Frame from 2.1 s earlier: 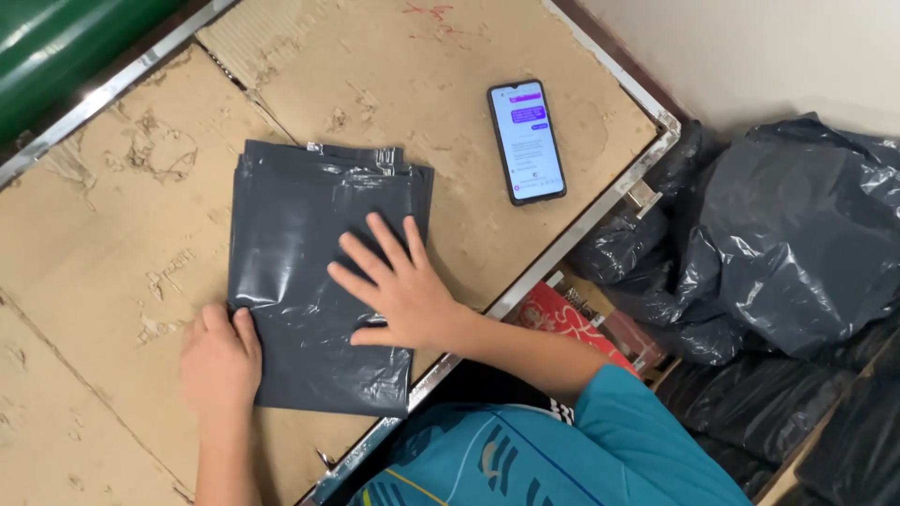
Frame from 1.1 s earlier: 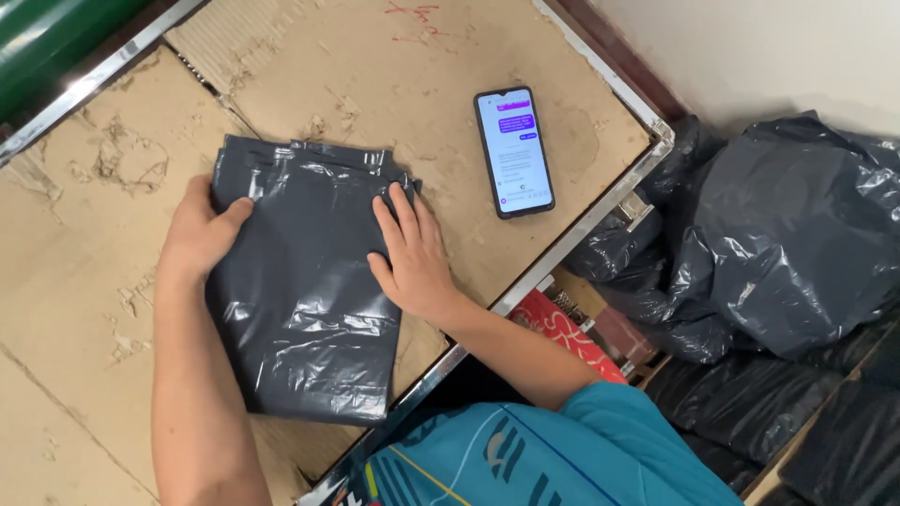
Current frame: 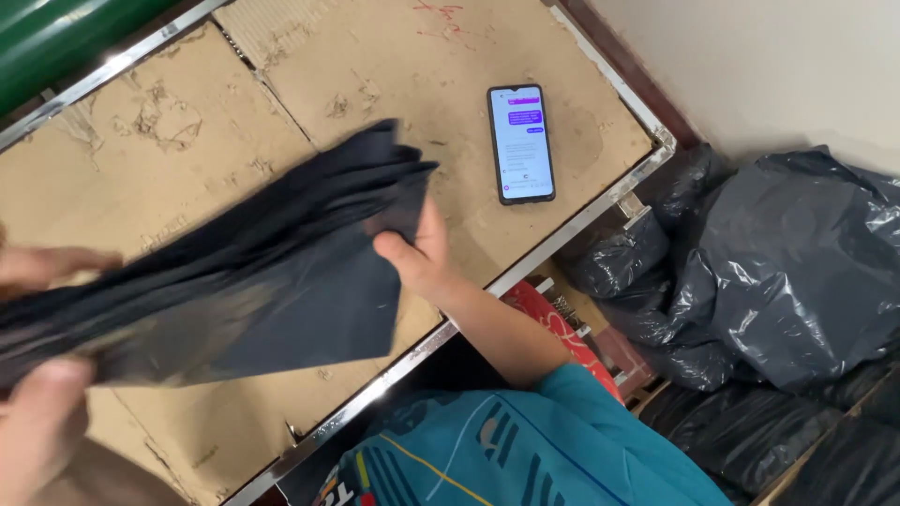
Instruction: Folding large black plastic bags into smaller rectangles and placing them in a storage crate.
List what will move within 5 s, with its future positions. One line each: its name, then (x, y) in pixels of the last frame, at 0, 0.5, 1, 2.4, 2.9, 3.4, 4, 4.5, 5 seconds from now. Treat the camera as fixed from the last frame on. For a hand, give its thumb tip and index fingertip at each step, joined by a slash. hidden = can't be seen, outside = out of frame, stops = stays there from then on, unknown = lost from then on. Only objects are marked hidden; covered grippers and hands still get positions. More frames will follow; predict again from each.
black plastic bag: (246, 288) (33, 384) outside hidden hidden hidden hidden hidden hidden
right hand: (378, 243)/(388, 202) (244, 410)/(190, 294) outside (220, 505)/(188, 479) (370, 296)/(365, 279) (275, 248)/(267, 230) (273, 247)/(266, 228) (273, 246)/(267, 227) (280, 246)/(267, 226)

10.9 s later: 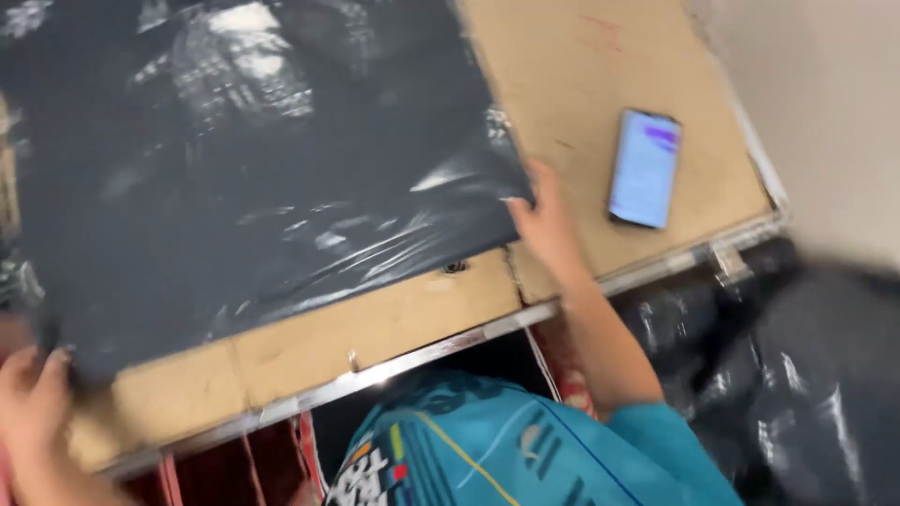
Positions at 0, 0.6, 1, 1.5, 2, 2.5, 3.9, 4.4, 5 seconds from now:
black plastic bag: (260, 162) (282, 185) (279, 201) (314, 210) (306, 196) (322, 241) (301, 184) (310, 237) (327, 233)
left hand: (54, 346)/(42, 340) (131, 414)/(106, 418) (121, 427)/(103, 416) (248, 208)/(225, 169) (158, 137)/(161, 138) outside/(66, 187) outside (100, 392)/(126, 395) (310, 227)/(280, 186)
right hand: (509, 198)/(525, 162) (563, 230)/(575, 187) (558, 260)/(577, 214) (411, 113)/(390, 103) outside (491, 103)/(486, 112) unknown

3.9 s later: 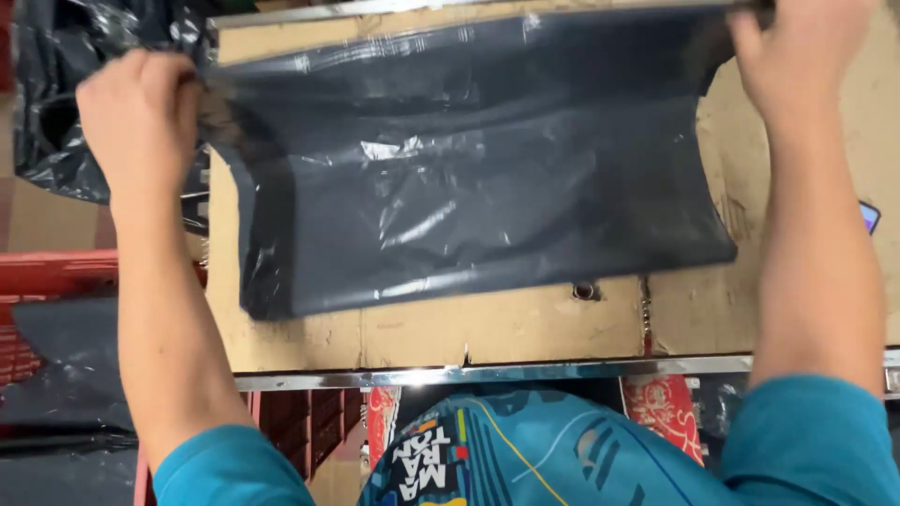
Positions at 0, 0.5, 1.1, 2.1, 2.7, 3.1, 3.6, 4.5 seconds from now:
black plastic bag: (471, 169) (474, 222) (481, 222) (480, 236) (573, 225) (578, 233) (566, 233) outside
left hand: (190, 85)/(190, 79) (256, 303)/(275, 313) (469, 212)/(457, 167) (373, 348)/(368, 344) (449, 230)/(437, 252) (476, 245)/(468, 209) (556, 172)/(525, 127) unknown

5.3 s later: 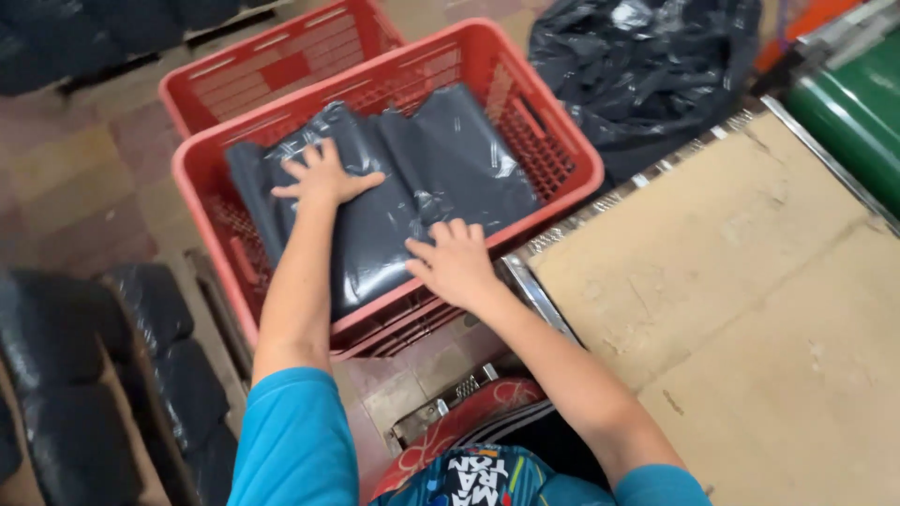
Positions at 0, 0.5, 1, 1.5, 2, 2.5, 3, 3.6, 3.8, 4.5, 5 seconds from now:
black plastic bag: (352, 211) (373, 207) hidden hidden hidden hidden hidden hidden hidden hidden hidden
left hand: (383, 179)/(328, 141) (406, 156)/(373, 98) (789, 330)/(825, 288) (807, 360)/(825, 334) (825, 362)/(851, 344) (827, 361)/(850, 343) (837, 329)/(843, 312) (828, 238)/(834, 231) (897, 270)/outside outside/(891, 272) outside
right hand: (412, 266)/(410, 245) (741, 404)/(762, 379) outside outside outside outside outside outside outside outside outside

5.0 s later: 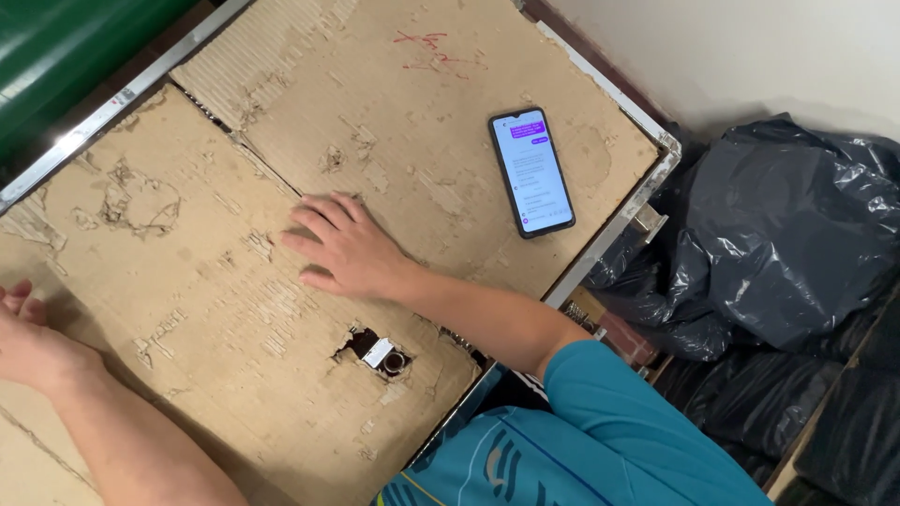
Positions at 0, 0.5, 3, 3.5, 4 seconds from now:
black plastic bag: hidden hidden hidden (174, 477) (88, 441)
right hand: (299, 273)/(282, 236) (300, 274)/(283, 234) (292, 218)/(274, 147) (467, 382)/(440, 368) (339, 203)/(349, 194)

